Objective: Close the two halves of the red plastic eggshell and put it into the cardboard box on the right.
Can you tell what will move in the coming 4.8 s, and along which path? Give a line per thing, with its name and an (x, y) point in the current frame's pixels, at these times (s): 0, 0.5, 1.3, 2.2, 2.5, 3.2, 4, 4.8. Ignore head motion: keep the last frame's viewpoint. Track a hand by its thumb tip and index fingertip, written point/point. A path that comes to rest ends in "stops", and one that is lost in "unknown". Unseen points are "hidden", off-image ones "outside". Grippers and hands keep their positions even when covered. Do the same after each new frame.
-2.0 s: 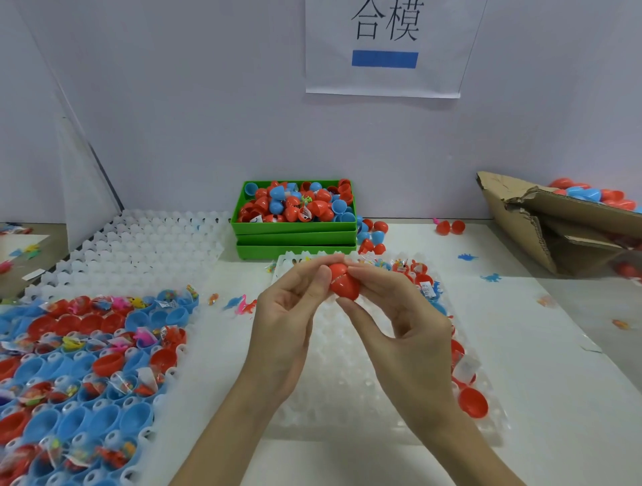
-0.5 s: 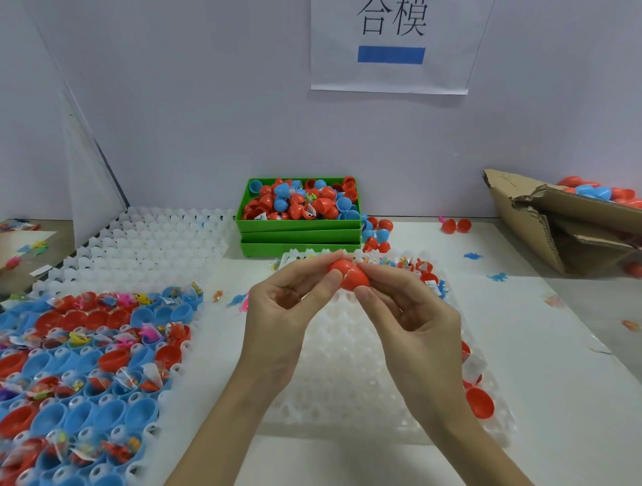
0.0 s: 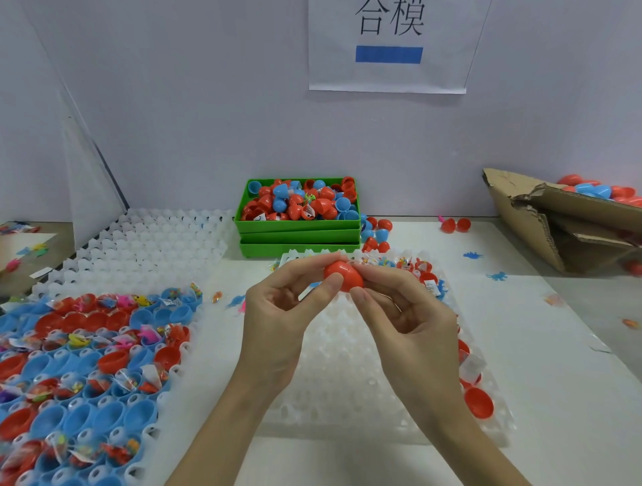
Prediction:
red plastic eggshell: (344, 276) (340, 283) (345, 284) (348, 279) (354, 278) (361, 281) (359, 284) (347, 282)
left hand: (337, 274)/(334, 247) (337, 275)/(335, 262) (334, 275)/(341, 264) (342, 281)/(353, 254) (350, 281)/(361, 249) (372, 294)/(365, 257) (331, 269)/(349, 259) (343, 279)/(343, 263)
right hand: (355, 294)/(359, 266) (352, 297)/(350, 277) (355, 296)/(351, 281) (357, 292)/(356, 283) (363, 287)/(349, 262) (381, 266)/(325, 281) (346, 297)/(359, 278) (336, 309)/(350, 265)

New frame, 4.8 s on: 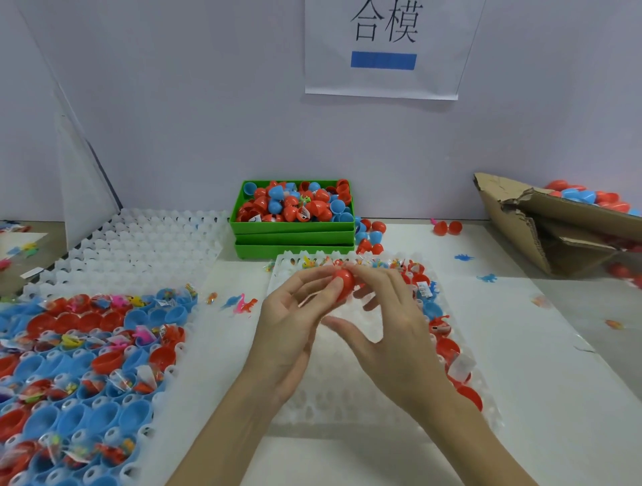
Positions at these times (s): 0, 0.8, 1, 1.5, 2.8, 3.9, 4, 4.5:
red plastic eggshell: (342, 284) (503, 164) (524, 185) hidden hidden hidden hidden hidden
red plastic eggshell: (412, 307) (412, 307) (412, 307) (411, 309) (364, 289) (361, 284) (362, 283) (355, 287)
left hand: (338, 281)/(338, 265) (362, 326)/(362, 322) (362, 325)/(355, 332) (353, 332)/(351, 331) (352, 296)/(356, 282) (361, 300)/(356, 266) (358, 297)/(355, 263) (371, 306)/(356, 259)
right hand: (332, 310)/(345, 267) (497, 166)/(485, 166) (470, 192)/(456, 192) (408, 304)/(407, 299) (370, 295)/(364, 280) (379, 281)/(365, 270) (378, 280)/(364, 273) (363, 286)/(330, 285)

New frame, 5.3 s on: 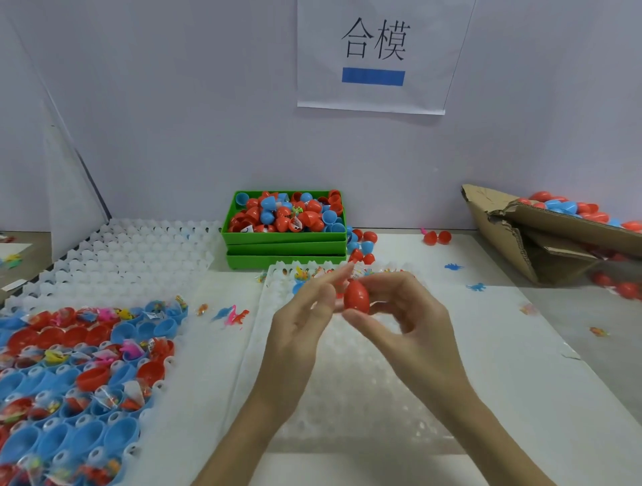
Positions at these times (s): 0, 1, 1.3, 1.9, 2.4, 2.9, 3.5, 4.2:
red plastic eggshell: (356, 298) (344, 303) (347, 307) (496, 173) hidden hidden hidden hidden
red plastic eggshell: (320, 285) (320, 285) (320, 285) (320, 285) (320, 285) (320, 283) (363, 313) (284, 295)
left hand: (334, 288)/(354, 265) (327, 289)/(355, 294) (337, 291)/(347, 303) (330, 316)/(317, 287) (330, 318)/(315, 293) (341, 307)/(329, 304) (375, 335)/(360, 336) (284, 297)/(289, 275)
right hand: (344, 313)/(358, 285) (337, 323)/(347, 277) (338, 326)/(341, 284) (502, 157)/(477, 174) (406, 256)/(425, 294) (386, 283)/(424, 312) (370, 299)/(348, 287) (331, 303)/(303, 282)

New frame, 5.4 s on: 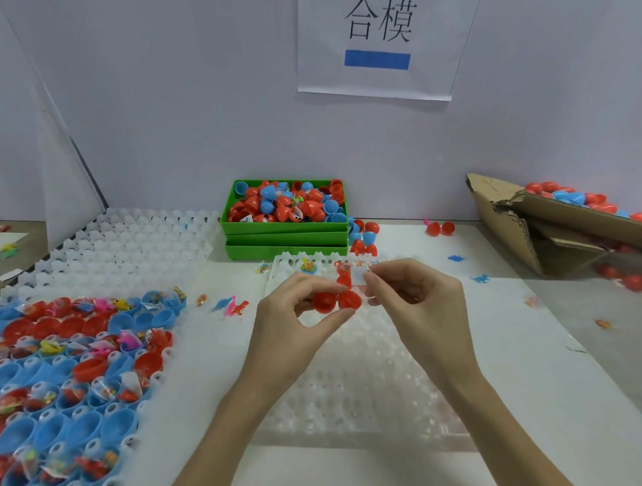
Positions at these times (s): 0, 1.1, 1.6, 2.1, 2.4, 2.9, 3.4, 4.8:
red plastic eggshell: (337, 301) (335, 298) (340, 302) (350, 300) (345, 294) (337, 293) (344, 289) (352, 297)
left hand: (354, 309)/(347, 287) (353, 304)/(347, 285) (354, 303)/(351, 290) (354, 311)/(358, 278) (349, 302)/(347, 274) (334, 294)/(338, 279) (349, 299)/(346, 268) (348, 309)/(342, 271)
right hand: (368, 279)/(368, 273) (356, 287)/(358, 289) (355, 291)/(363, 287) (359, 283)/(357, 281) (360, 283)/(348, 279) (342, 295)/(343, 280) (360, 285)/(353, 273) (337, 305)/(341, 278)

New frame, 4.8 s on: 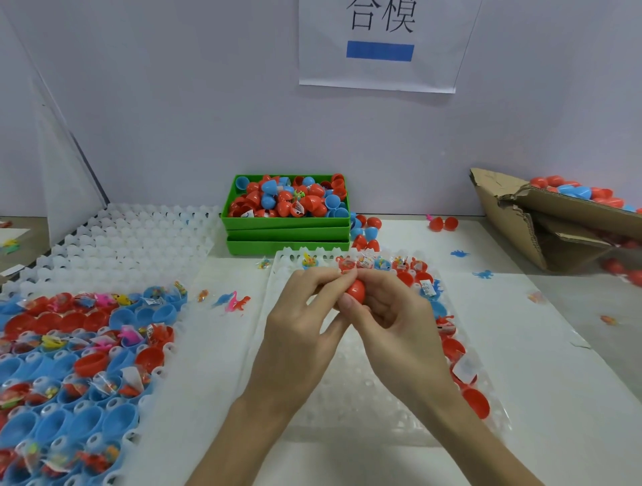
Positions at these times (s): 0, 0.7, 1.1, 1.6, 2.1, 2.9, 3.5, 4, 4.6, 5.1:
red plastic eggshell: (353, 292) (346, 291) (348, 288) (345, 285) (348, 280) (345, 275) (348, 274) (390, 243) hidden hidden
left hand: (349, 304)/(343, 265) (370, 300)/(344, 254) (367, 298)/(346, 263) (362, 295)/(349, 260) (365, 296)/(346, 254) (353, 293)/(348, 248) (345, 289)/(347, 250) (324, 271)/(325, 243) (309, 291)/(318, 293) (360, 303)/(364, 284)
right hand: (338, 300)/(342, 273) (351, 286)/(318, 278) (348, 288)/(319, 280) (352, 285)/(322, 275) (351, 287)/(328, 265) (353, 289)/(335, 257) (359, 277)/(358, 243) (393, 248)/(384, 237) (440, 228)/(431, 218) (409, 264)/(392, 261)

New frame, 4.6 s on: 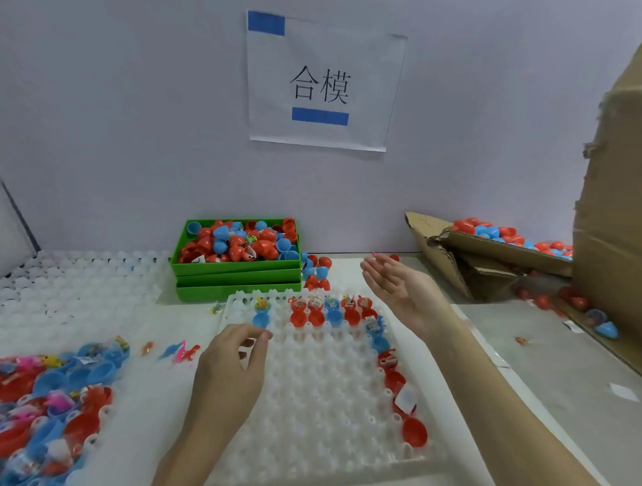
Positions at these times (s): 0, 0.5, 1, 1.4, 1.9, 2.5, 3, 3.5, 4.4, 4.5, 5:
red plastic eggshell: (298, 315) (299, 315) (305, 322) (301, 335) (296, 321) (276, 331) (295, 323) (275, 318) (294, 324) (296, 321) (286, 329)
left hand: (261, 336)/(270, 337) (310, 344)/(314, 325) (311, 346)/(304, 344) (304, 346)/(286, 344) (290, 335)/(297, 309) (288, 329)/(281, 312) (285, 318)/(281, 312) (288, 322)/(278, 297) (291, 324)/(293, 300) (291, 323)/(292, 300) (282, 327)/(282, 315)
right hand: (380, 268)/(372, 260) (353, 304)/(338, 301) (344, 315)/(334, 303) (312, 325)/(304, 310) (303, 333)/(302, 294) (298, 340)/(287, 313) (307, 330)/(294, 307) (305, 331)/(295, 307) (301, 338)/(306, 304) (301, 335)/(305, 303) (292, 341)/(290, 312)

